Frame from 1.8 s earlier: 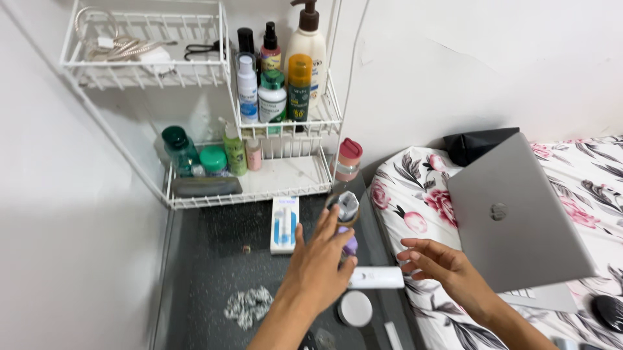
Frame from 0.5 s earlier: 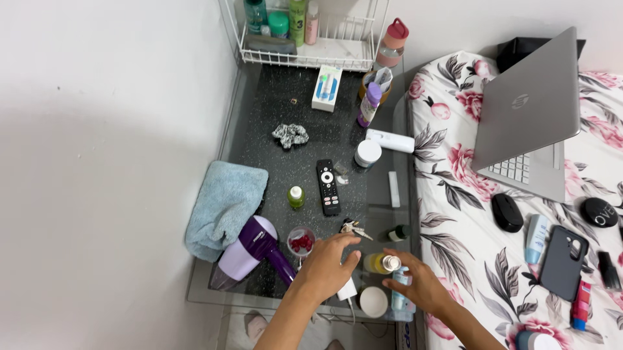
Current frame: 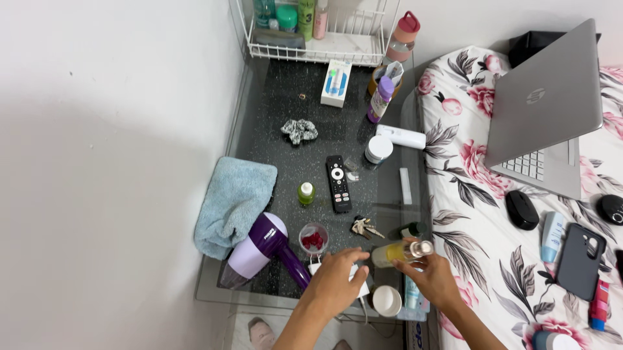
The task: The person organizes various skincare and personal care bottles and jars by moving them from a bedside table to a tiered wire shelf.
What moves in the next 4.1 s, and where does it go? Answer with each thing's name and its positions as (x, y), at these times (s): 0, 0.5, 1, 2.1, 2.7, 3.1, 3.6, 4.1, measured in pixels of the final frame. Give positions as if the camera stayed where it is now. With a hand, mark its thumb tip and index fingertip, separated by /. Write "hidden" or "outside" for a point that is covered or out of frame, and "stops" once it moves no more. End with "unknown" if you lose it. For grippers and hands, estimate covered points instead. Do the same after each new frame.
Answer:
yellow spray bottle: (401, 253) (415, 240) (415, 192) (328, 72) (326, 37) (319, 43) (311, 35) (323, 26)
left hand: (367, 270)/(366, 253) (414, 271)/(391, 238) (411, 214)/(407, 209) (311, 99)/(313, 107) (308, 107)/(306, 87) (302, 110)/(310, 91) (310, 115)/(311, 94) (311, 109)/(310, 87)
right hand: (396, 263)/(402, 241) (419, 232)/(415, 226) (441, 153)/(433, 135) (358, 66)/(355, 78) (348, 48)/(359, 53) (343, 54)/(349, 56) (334, 45)/(345, 53) (341, 56)/(351, 54)

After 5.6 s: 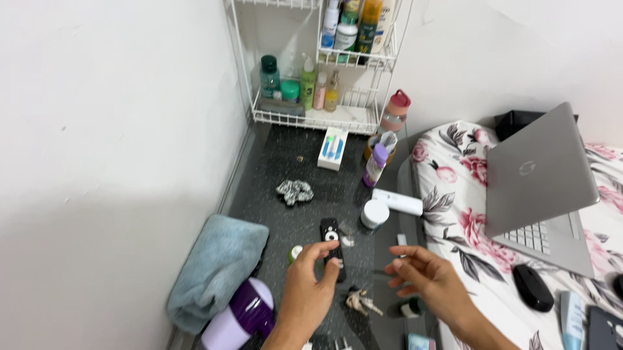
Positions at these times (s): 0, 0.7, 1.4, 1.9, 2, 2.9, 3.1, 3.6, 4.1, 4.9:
gold jar lid with white inside: hidden outside (357, 322) (309, 298) (312, 298) (328, 307) (335, 315) (354, 338) (357, 340) outside
clear jar with red capsules: hidden (295, 320) (295, 320) (295, 320) (295, 320) (302, 327) (310, 334) outside outside outside
left hand: (336, 262)/(334, 247) (298, 346)/(278, 301) outside/(278, 315) outside/(277, 318) outside/(277, 319) outside/(295, 309) outside/(306, 294) outside/(335, 312) outside/(340, 316) outside/(338, 321)
right hand: (395, 262)/(388, 255) outside/(380, 349) (339, 339)/(361, 305) (298, 323)/(325, 301) (301, 324)/(325, 294) (318, 334)/(318, 285) (320, 349)/(322, 291) outside/(336, 314) outside/(343, 318) (347, 326)/(373, 348)

